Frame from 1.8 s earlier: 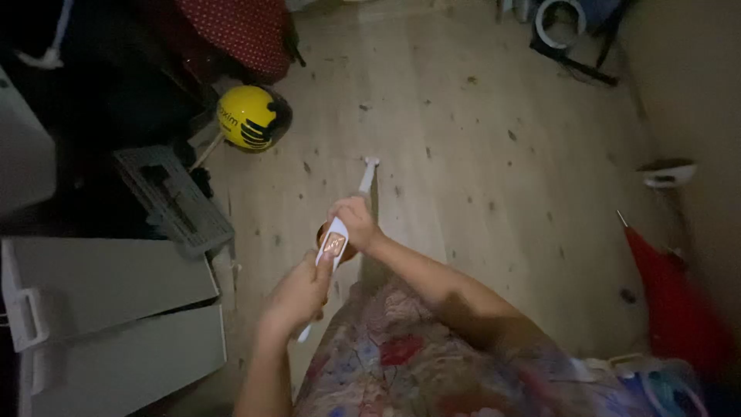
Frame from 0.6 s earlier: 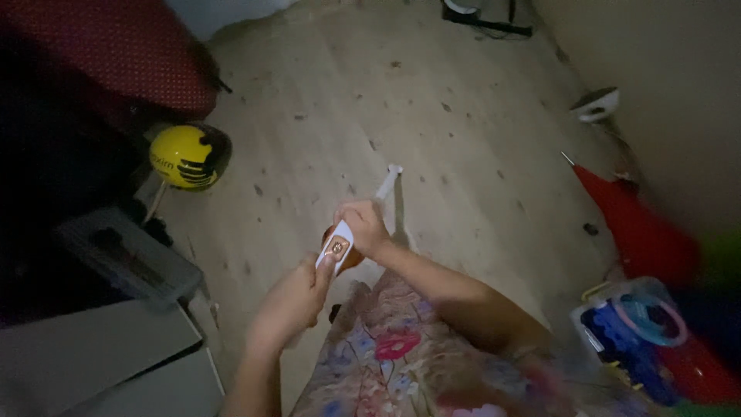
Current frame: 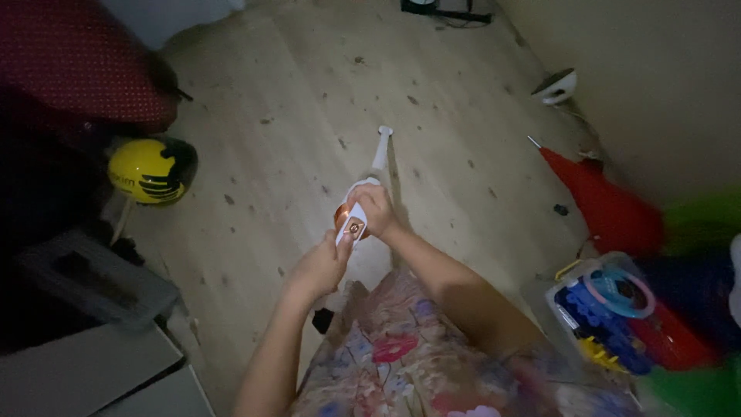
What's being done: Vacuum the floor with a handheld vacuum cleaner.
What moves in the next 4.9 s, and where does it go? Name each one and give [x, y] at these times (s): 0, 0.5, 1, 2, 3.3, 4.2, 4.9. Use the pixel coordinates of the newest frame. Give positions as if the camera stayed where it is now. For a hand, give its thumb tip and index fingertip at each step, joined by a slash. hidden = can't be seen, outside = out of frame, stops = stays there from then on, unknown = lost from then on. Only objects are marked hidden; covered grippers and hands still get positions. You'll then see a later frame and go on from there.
white and copper handheld vacuum cleaner: [360, 208] [400, 191] [413, 138] [378, 98] [499, 177] [548, 181] [563, 204]
left hand: [349, 236]/[336, 246] [390, 204]/[373, 218] [399, 156]/[382, 167] [350, 85]/[333, 103] [482, 180]/[464, 178] [541, 172]/[506, 175] [564, 193]/[530, 188]
right hand: [351, 202]/[353, 205] [398, 171]/[391, 185] [412, 128]/[406, 138] [390, 88]/[379, 98] [509, 172]/[497, 175] [555, 168]/[541, 171] [571, 193]/[557, 193]

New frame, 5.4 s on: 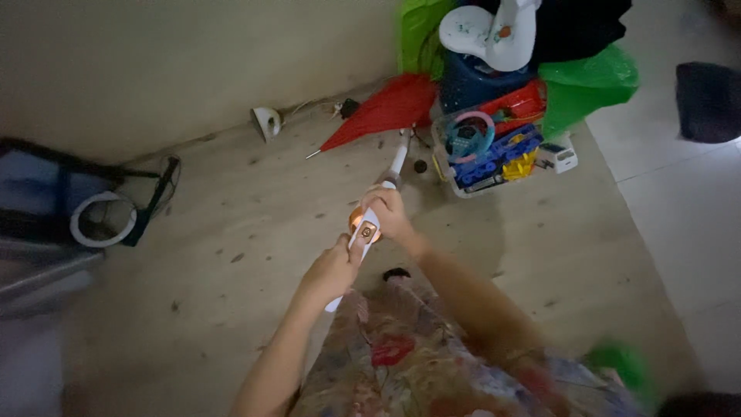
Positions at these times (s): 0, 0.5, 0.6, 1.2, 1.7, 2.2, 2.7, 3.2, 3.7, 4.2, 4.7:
white and copper handheld vacuum cleaner: [370, 219] [376, 230] [377, 224] [384, 208] [350, 236] [343, 227] [331, 225] [287, 247] [264, 239] [269, 216] [245, 227]
left hand: [360, 237]/[353, 251] [361, 250]/[349, 273] [362, 240]/[351, 256] [372, 228]/[363, 234] [337, 262]/[325, 274] [330, 254]/[321, 253] [322, 250]/[313, 252] [273, 278]/[267, 282] [252, 270]/[247, 277] [260, 242]/[260, 255] [247, 251]/[243, 264]
right hand: [370, 200]/[364, 209] [377, 211]/[370, 221] [379, 203]/[373, 209] [386, 196]/[379, 201] [356, 222]/[346, 231] [336, 216]/[333, 225] [331, 210]/[328, 221] [284, 231]/[284, 243] [260, 223]/[260, 232] [265, 202]/[265, 210] [241, 210]/[245, 223]

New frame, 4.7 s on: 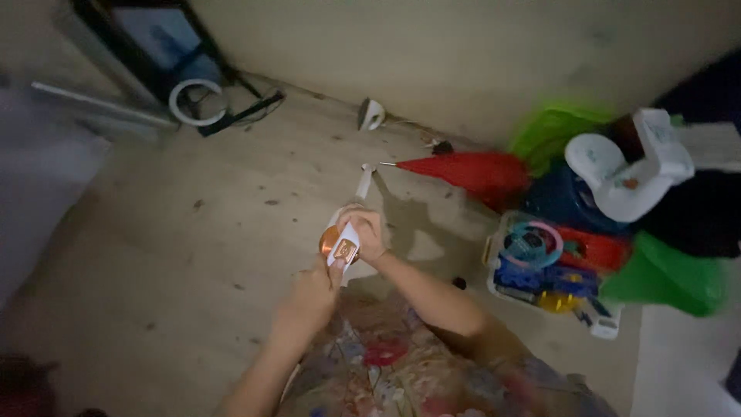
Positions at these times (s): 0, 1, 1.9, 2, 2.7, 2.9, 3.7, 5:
white and copper handheld vacuum cleaner: [345, 236] [358, 212] [307, 186] [307, 186] [288, 184] [292, 177] [278, 183] [313, 187]
left hand: [338, 261]/[322, 265] [350, 229]/[339, 227] [282, 189]/[281, 189] [280, 190]/[278, 203] [266, 194]/[261, 214] [271, 183]/[260, 205] [247, 190]/[251, 193] [285, 189]/[283, 197]
right hand: [351, 220]/[344, 231] [360, 192]/[355, 202] [318, 165]/[315, 176] [314, 166]/[309, 178] [301, 168]/[289, 177] [311, 157]/[296, 166] [285, 166]/[271, 176] [327, 175]/[320, 179]

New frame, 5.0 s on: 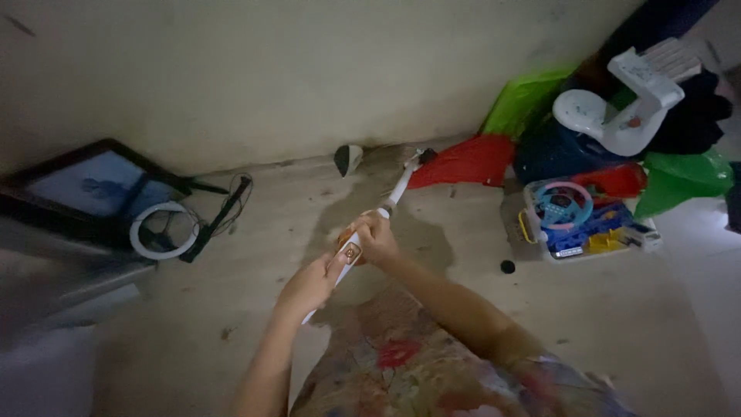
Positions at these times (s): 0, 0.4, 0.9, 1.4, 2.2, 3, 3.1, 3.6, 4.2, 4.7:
white and copper handheld vacuum cleaner: [358, 241] [380, 245] [402, 233] [424, 200] [396, 217] [355, 242] [358, 237] [342, 249] [344, 246] [361, 247]
left hand: [343, 255]/[336, 263] [362, 260]/[351, 270] [393, 243]/[380, 259] [416, 207]/[405, 219] [386, 230]/[375, 241] [346, 260]/[337, 269] [355, 259]/[343, 264] [340, 272]/[332, 284] [336, 263]/[328, 269] [350, 261]/[345, 279]
right hand: [361, 224]/[355, 230] [378, 227]/[375, 233] [399, 221]/[393, 224] [419, 186]/[411, 195] [387, 205]/[382, 211] [344, 229]/[342, 236] [347, 227]/[343, 235] [335, 237]/[332, 247] [340, 229]/[332, 236] [357, 231]/[352, 240]

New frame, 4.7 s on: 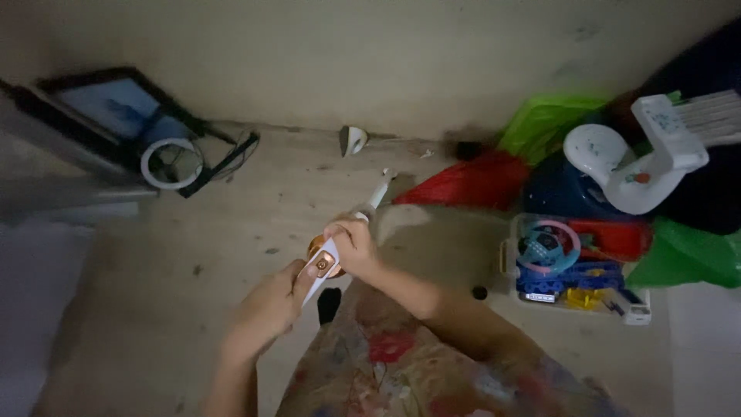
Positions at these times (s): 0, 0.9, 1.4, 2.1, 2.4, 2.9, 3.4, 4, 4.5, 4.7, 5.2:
white and copper handheld vacuum cleaner: [332, 250] [361, 222] [378, 225] [344, 235] [321, 252] [256, 254] [243, 229] [250, 194] [244, 178] [243, 185] [245, 174]
left hand: [310, 266]/[306, 279] [337, 236]/[326, 248] [358, 237]/[350, 240] [320, 250]/[312, 255] [293, 273]/[288, 280] [237, 284]/[232, 294] [225, 249]/[222, 257] [242, 213]/[236, 223] [239, 186]/[237, 180] [253, 214]/[246, 206] [260, 211]/[250, 204]
right hand: [336, 231]/[329, 239] [359, 207]/[352, 214] [378, 206]/[373, 214] [344, 216]/[336, 220] [315, 237]/[309, 244] [250, 240]/[247, 248] [238, 219]/[238, 228] [252, 181]/[249, 188] [245, 157]/[248, 151] [246, 167]/[249, 164] [248, 157]/[246, 155]

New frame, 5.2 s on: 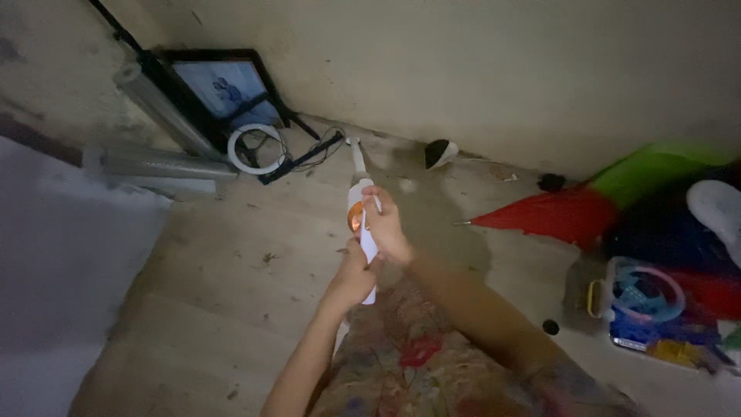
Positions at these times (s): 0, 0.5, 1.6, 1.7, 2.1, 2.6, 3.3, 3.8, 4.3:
white and copper handheld vacuum cleaner: [361, 214] [359, 219] [408, 332] [407, 334] [389, 290] [350, 217] [302, 216] [292, 225] [295, 210]
left hand: [375, 259]/[362, 247] [369, 248]/[362, 245] [427, 369]/[405, 362] [428, 372]/[404, 361] [407, 318]/[390, 306] [364, 243]/[359, 244] [314, 245]/[318, 249] [314, 268]/[311, 259] [305, 239]/[306, 239]
right hand: [366, 196]/[363, 192] [365, 206]/[360, 203] [420, 308]/[411, 304] [416, 311]/[409, 308] [402, 274]/[394, 269] [358, 205]/[353, 203] [309, 204]/[308, 201] [299, 213]/[295, 212] [306, 197]/[304, 196]

